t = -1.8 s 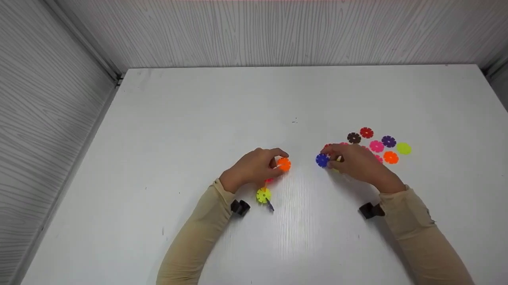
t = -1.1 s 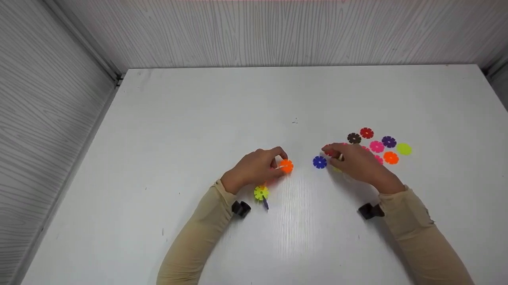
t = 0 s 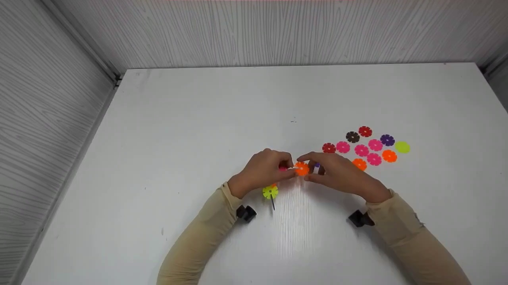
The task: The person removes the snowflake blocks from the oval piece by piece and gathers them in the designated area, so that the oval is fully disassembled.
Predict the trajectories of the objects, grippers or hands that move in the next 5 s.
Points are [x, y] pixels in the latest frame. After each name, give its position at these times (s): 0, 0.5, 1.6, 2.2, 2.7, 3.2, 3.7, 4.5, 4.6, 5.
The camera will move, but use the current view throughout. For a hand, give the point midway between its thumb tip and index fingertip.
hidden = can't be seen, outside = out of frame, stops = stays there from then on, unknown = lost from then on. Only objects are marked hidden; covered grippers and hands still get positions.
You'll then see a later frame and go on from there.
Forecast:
orange snowflake block: [302, 169] [303, 168] [319, 166] [326, 175] stops
white snowflake block: [292, 168] [293, 167] [286, 166] [284, 167] [282, 168] [281, 169] [285, 168] [299, 168] [301, 168] [305, 169]
pink snowflake block: [283, 169] [283, 167] [275, 164] [273, 166] [271, 166] [271, 169] [274, 168] [288, 166] [290, 167] [295, 170]
orange snowflake block: [274, 185] hidden hidden hidden hidden hidden hidden [281, 168] [282, 169] [288, 172]
yellow snowflake block: [270, 192] [269, 189] [261, 186] [260, 185] [259, 184] [256, 184] [261, 183] [273, 185] [275, 185] [282, 186]
purple snowflake block: [272, 203] [270, 200] [258, 193] [252, 189] [255, 191] [255, 192] [259, 193] [270, 193] [272, 193] [278, 192]
left hand: [289, 170] [291, 168] [286, 164] [282, 165] [277, 166] [272, 167] [275, 166] [289, 163] [290, 164] [295, 168]
right hand: [298, 168] [299, 166] [315, 166] [323, 174] [322, 173] [322, 172] [320, 167] [306, 165] [304, 167] [301, 171]

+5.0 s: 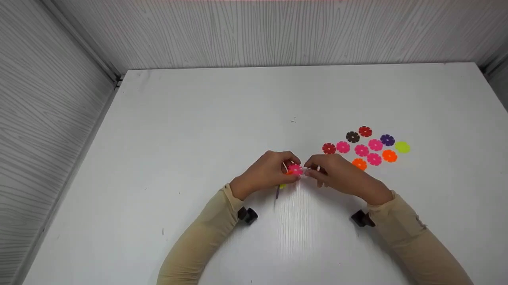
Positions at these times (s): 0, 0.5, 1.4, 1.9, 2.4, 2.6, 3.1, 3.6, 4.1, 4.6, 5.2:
white snowflake block: [305, 169] [307, 173] [317, 166] [321, 166] [332, 168] [337, 173] [346, 178] [344, 180] stops
pink snowflake block: [295, 170] [297, 173] [288, 168] [288, 168] [285, 171] [284, 171] [284, 171] [286, 171] [287, 171] [290, 170] [300, 173]
yellow snowflake block: [282, 186] [282, 189] [275, 184] [275, 183] [271, 185] [271, 185] [270, 184] [271, 184] [273, 185] [276, 183] [284, 180]
purple snowflake block: [278, 192] [276, 196] [271, 192] [269, 190] [265, 189] [264, 190] [264, 190] [265, 191] [266, 191] [268, 189] [275, 190]
left hand: [295, 168] [298, 171] [288, 165] [288, 166] [285, 168] [285, 169] [284, 169] [285, 169] [285, 168] [285, 166] [293, 171]
right hand: [301, 171] [304, 176] [312, 166] [316, 164] [328, 164] [334, 168] [343, 173] [340, 175] [340, 171] [341, 158] [314, 165]

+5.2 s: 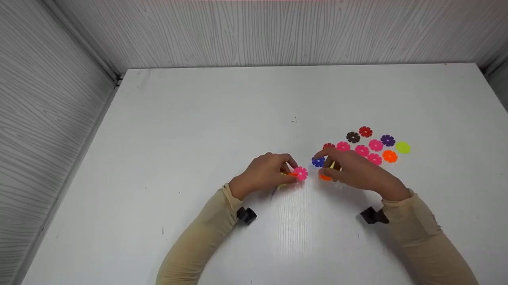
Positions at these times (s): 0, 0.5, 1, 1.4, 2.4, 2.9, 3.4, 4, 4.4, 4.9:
pink snowflake block: [300, 173] [303, 175] [304, 177] [305, 177] [328, 166] [348, 172] [373, 169] stops
orange snowflake block: [293, 175] [295, 175] [295, 177] [296, 176] [284, 168] [279, 170] [271, 169] [274, 166] [278, 165] [281, 163]
yellow snowflake block: [284, 180] [286, 179] [285, 184] [283, 179] [277, 165] [270, 169] [264, 172] [266, 169] [269, 169] [272, 166]
purple snowflake block: [275, 190] [276, 191] [277, 192] hidden hidden hidden hidden [259, 181] [262, 181] [265, 178]
left hand: [293, 171] [295, 173] [293, 178] [294, 177] [282, 167] [278, 169] [263, 171] [264, 168] [268, 168] [271, 164]
right hand: [315, 165] [302, 171] [300, 176] [301, 177] [326, 165] [347, 168] [370, 163] [373, 167] [371, 167] [371, 162]

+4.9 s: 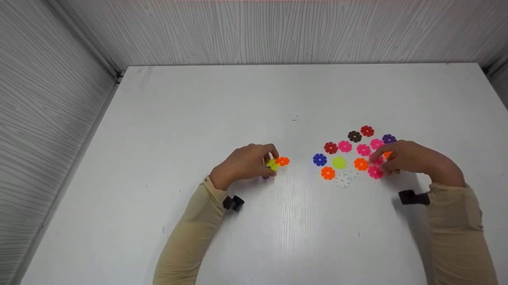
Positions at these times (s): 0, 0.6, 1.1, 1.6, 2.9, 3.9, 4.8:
orange snowflake block: [283, 162] [299, 164] [308, 169] [311, 170] [315, 169] [336, 153] [361, 174]
yellow snowflake block: [273, 165] [288, 164] [296, 167] [299, 168] [303, 170] [291, 159] [286, 161]
purple snowflake block: [266, 177] [282, 167] [290, 170] [293, 172] [295, 174] [284, 162] [280, 164]
left hand: [273, 163] [289, 162] [297, 165] [299, 166] [302, 170] [290, 159] [285, 161]
right hand: [372, 162] [355, 152] [336, 154] [311, 164] [311, 173] [330, 151] [357, 168]

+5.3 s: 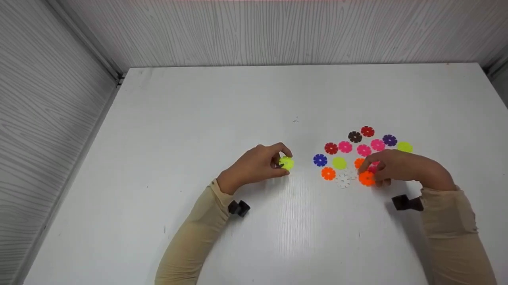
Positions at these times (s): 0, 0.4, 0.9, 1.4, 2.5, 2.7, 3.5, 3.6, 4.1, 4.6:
yellow snowflake block: [287, 163] [286, 164] [287, 165] [296, 170] [309, 175] [310, 174] [315, 167] [314, 167] [337, 154] [355, 147]
purple snowflake block: [280, 165] [280, 166] [282, 167] [288, 171] [300, 172] [300, 170] [303, 164] [303, 164] [287, 150] [295, 135]
left hand: [286, 163] [285, 164] [286, 165] [292, 170] [300, 172] [300, 171] [302, 163] [302, 162] [289, 151] [296, 132]
right hand: [361, 172] [362, 172] [354, 160] [330, 159] [302, 174] [302, 173] [305, 168] [306, 168] [329, 154] [346, 147]

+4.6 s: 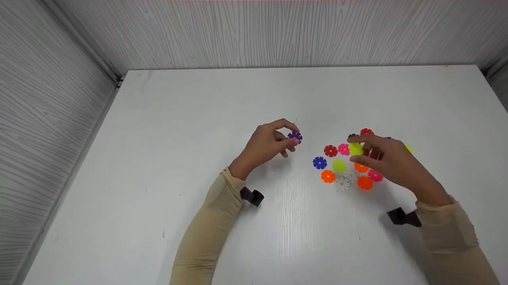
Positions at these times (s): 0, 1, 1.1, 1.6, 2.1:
yellow snowflake block: [356, 149] [374, 183] [371, 189] [358, 195] [356, 197]
purple snowflake block: [294, 137] [316, 143] [316, 144] stops
left hand: [296, 134] [313, 136] [315, 138] [313, 140] [313, 143]
right hand: [346, 149] [365, 184] [363, 190] [353, 195] [353, 194]

